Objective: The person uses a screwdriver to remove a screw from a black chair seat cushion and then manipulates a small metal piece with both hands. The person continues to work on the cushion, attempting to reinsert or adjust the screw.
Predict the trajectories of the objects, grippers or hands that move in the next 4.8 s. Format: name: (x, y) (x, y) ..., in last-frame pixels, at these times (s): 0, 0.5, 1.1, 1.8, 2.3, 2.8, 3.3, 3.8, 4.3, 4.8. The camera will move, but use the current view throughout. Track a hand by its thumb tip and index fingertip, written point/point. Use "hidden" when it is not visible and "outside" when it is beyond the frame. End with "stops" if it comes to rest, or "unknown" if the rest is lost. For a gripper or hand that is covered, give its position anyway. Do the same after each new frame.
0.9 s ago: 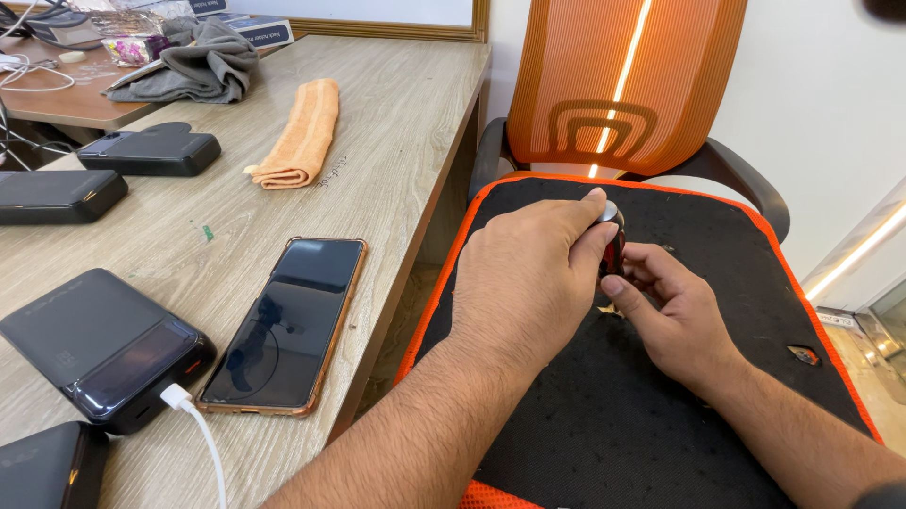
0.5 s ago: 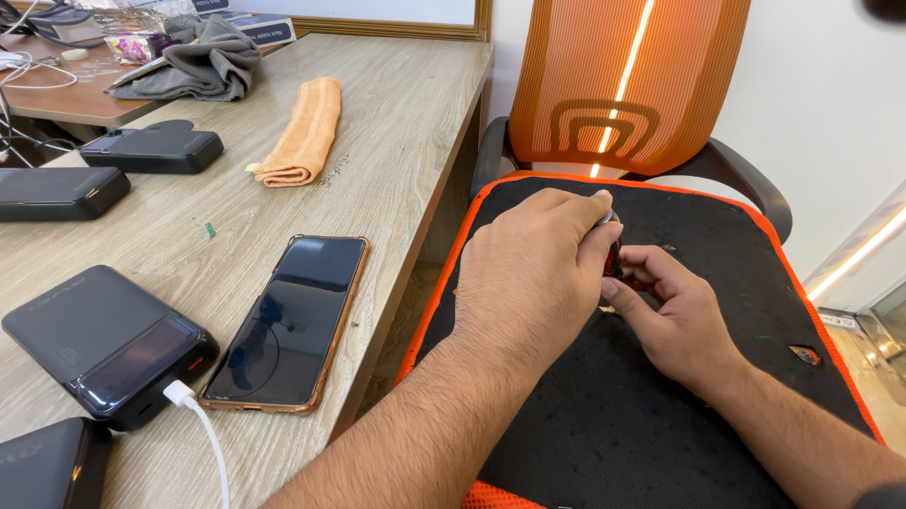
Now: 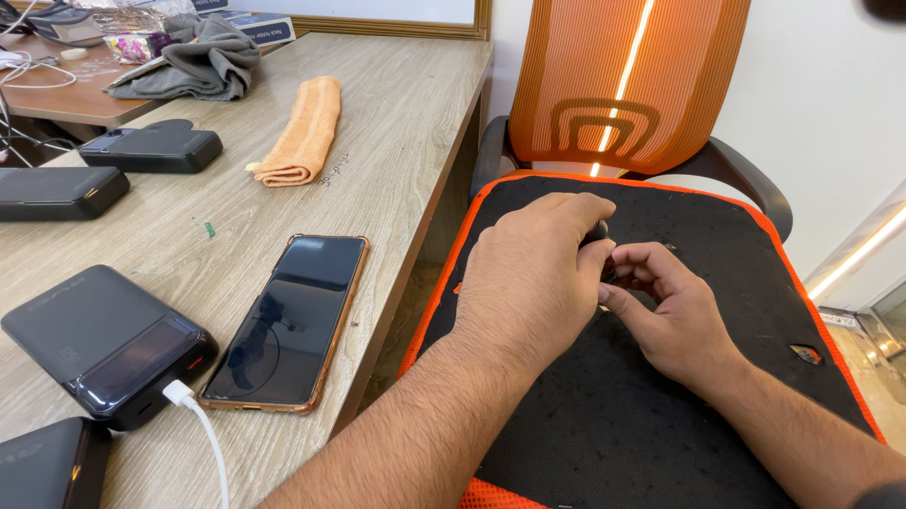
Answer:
left hand: (604, 242)/(600, 213) (596, 222)/(581, 217) (597, 212)/(597, 204) (587, 214)/(588, 217) (590, 216)/(591, 207) (592, 215)/(593, 205) (590, 216)/(589, 206) (592, 216)/(589, 205) (595, 225)/(593, 217) (602, 229)/(597, 222)
right hand: (602, 291)/(605, 262) (614, 283)/(596, 256) (605, 285)/(604, 257) (611, 282)/(599, 258) (603, 285)/(600, 258) (620, 277)/(603, 255) (610, 282)/(597, 257) (607, 287)/(602, 259) stops

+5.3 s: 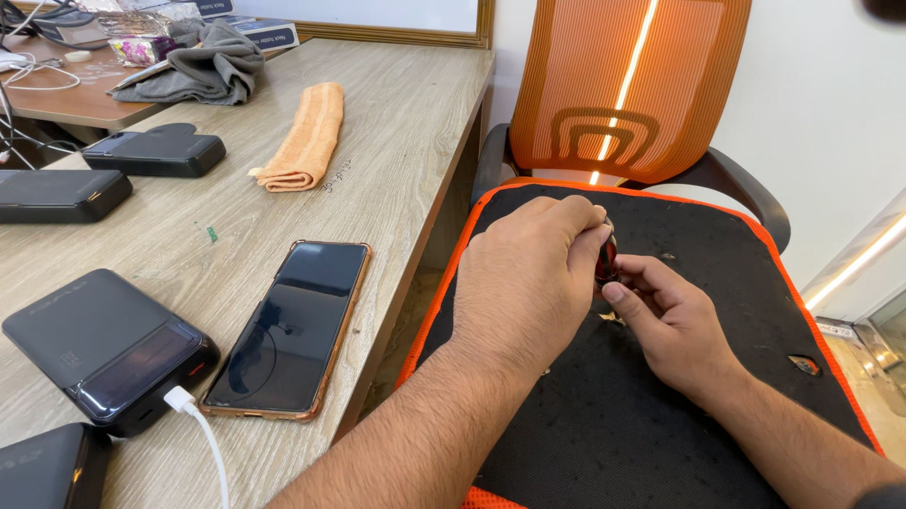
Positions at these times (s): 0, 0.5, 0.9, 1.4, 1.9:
left hand: (603, 227)/(593, 225) (616, 236)/(608, 234) (618, 238)/(610, 233) (616, 235)/(609, 228) (596, 226)/(597, 215)

